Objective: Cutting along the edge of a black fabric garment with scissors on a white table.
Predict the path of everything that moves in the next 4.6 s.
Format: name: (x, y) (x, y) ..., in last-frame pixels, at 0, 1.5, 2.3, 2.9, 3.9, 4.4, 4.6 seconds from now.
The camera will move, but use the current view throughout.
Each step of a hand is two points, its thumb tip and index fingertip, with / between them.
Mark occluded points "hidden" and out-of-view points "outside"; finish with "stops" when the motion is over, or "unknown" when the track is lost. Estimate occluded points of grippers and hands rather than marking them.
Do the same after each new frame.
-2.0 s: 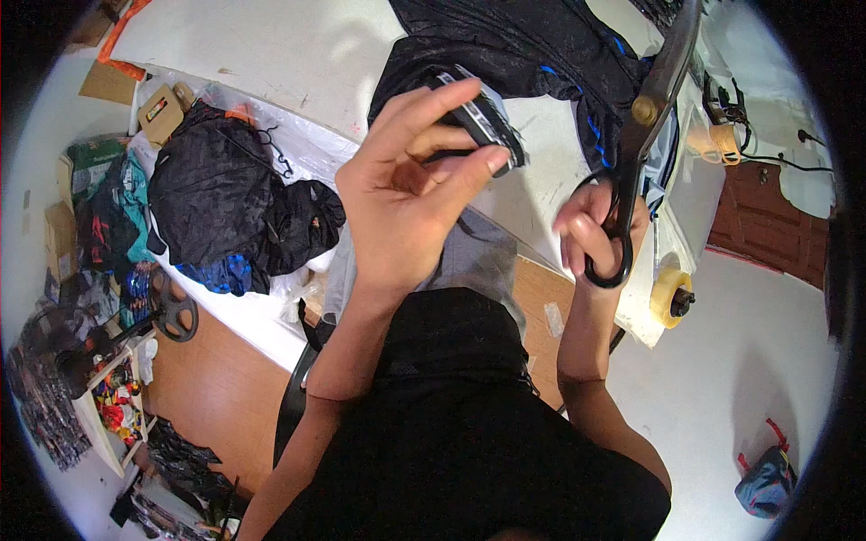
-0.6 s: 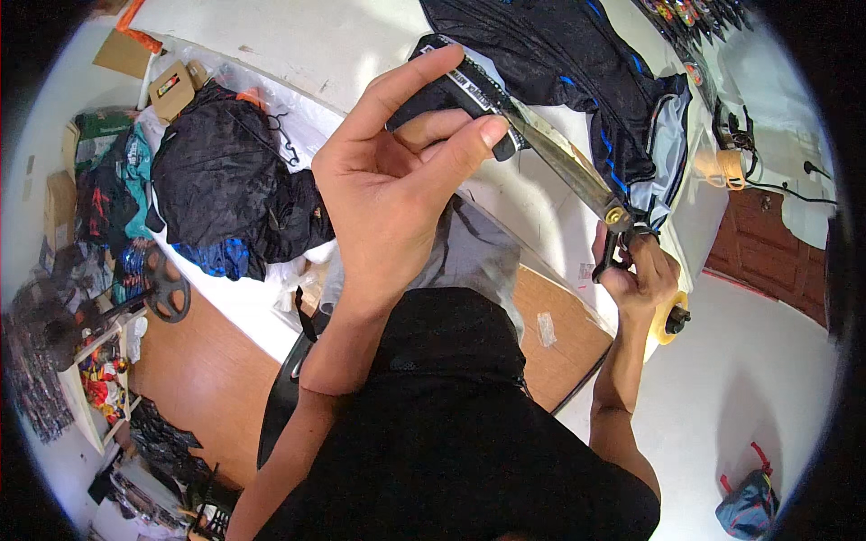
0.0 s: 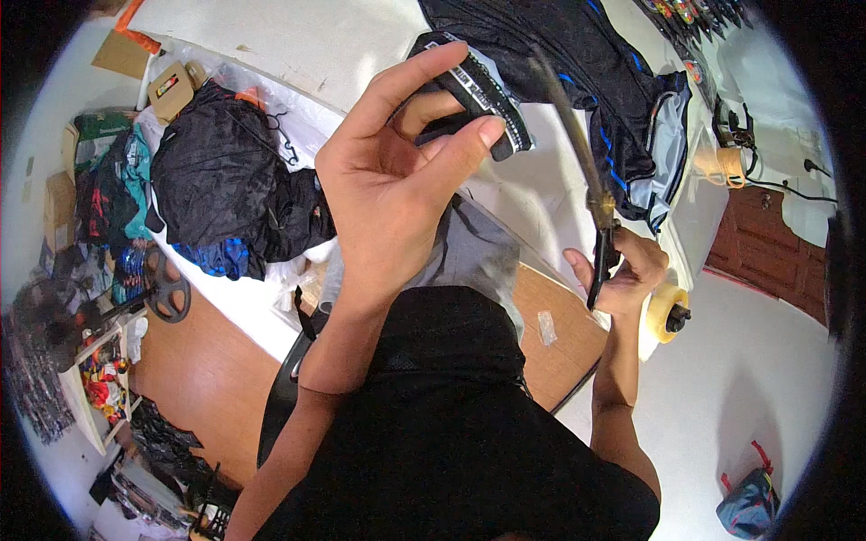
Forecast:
large black-handled tailor scissors: (602, 203) (590, 218) (597, 220) (613, 213) (666, 93) (655, 104) (636, 101)
black garment with blue trim: (528, 51) (525, 57) (525, 64) (525, 63) (537, 51) (544, 50) (546, 46)
left hand: (492, 133)/(452, 49) (463, 128)/(430, 45) (473, 139)/(448, 50) (472, 125)/(439, 42) (525, 187)/(523, 118) (520, 189)/(525, 125) (532, 197)/(523, 104)
right hand: (565, 250)/(608, 261) (556, 271)/(606, 269) (558, 273)/(604, 255) (568, 256)/(610, 259) (578, 161)/(609, 170) (583, 168)/(604, 172) (575, 183)/(591, 182)

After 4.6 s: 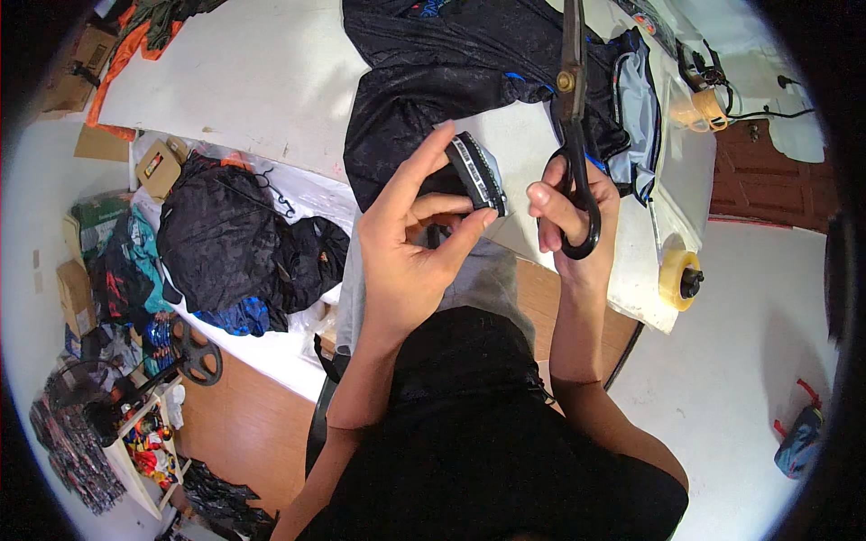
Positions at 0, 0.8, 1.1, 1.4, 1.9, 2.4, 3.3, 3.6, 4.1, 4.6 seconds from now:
large black-handled tailor scissors: (568, 84) (590, 69) (589, 77) (577, 85) (608, 83) (584, 85) (580, 83) (586, 82) stops
left hand: (487, 216)/(450, 130) (495, 235)/(472, 145) (494, 235)/(469, 146) (494, 241)/(480, 158) (485, 234)/(471, 158) (488, 240)/(472, 156) (485, 240)/(481, 170) (486, 245)/(487, 183) (489, 245)/(493, 187) (487, 238)/(493, 186)
right hand: (527, 190)/(547, 182) (531, 169)/(547, 157) (508, 193)/(532, 171) (501, 196)/(525, 179) (538, 182)/(563, 174) (505, 199)/(535, 183) (503, 195)/(542, 191) (508, 194)/(550, 191) (517, 194)/(556, 188) (520, 192)/(557, 186)

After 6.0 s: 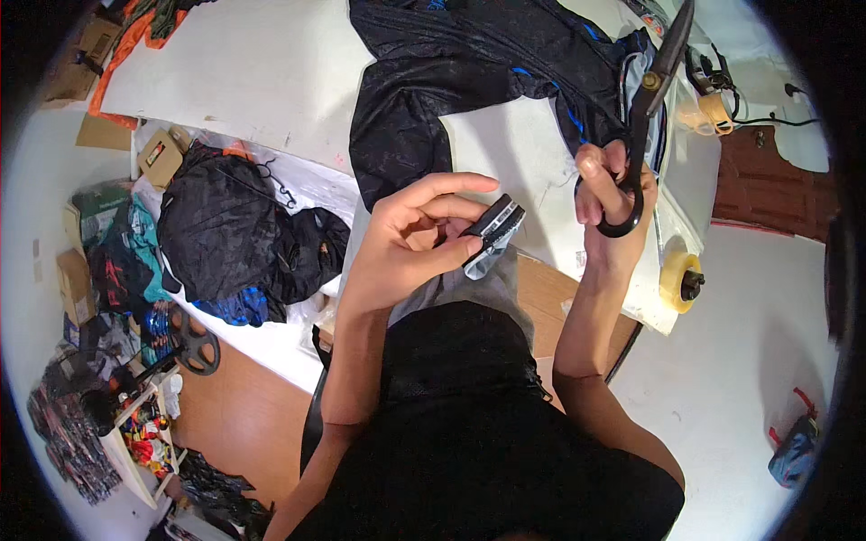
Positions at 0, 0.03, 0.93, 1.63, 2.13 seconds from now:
large black-handled tailor scissors: (649, 85) (653, 87) (596, 75) (601, 66) (612, 82)
left hand: (482, 245)/(491, 183) (483, 245)/(491, 183) (473, 211)/(463, 157) (460, 196)/(445, 153) (461, 203)/(447, 160)
right hand: (578, 163)/(607, 167) (586, 165)/(613, 169) (504, 197)/(547, 188) (510, 188)/(553, 184) (532, 193)/(573, 197)

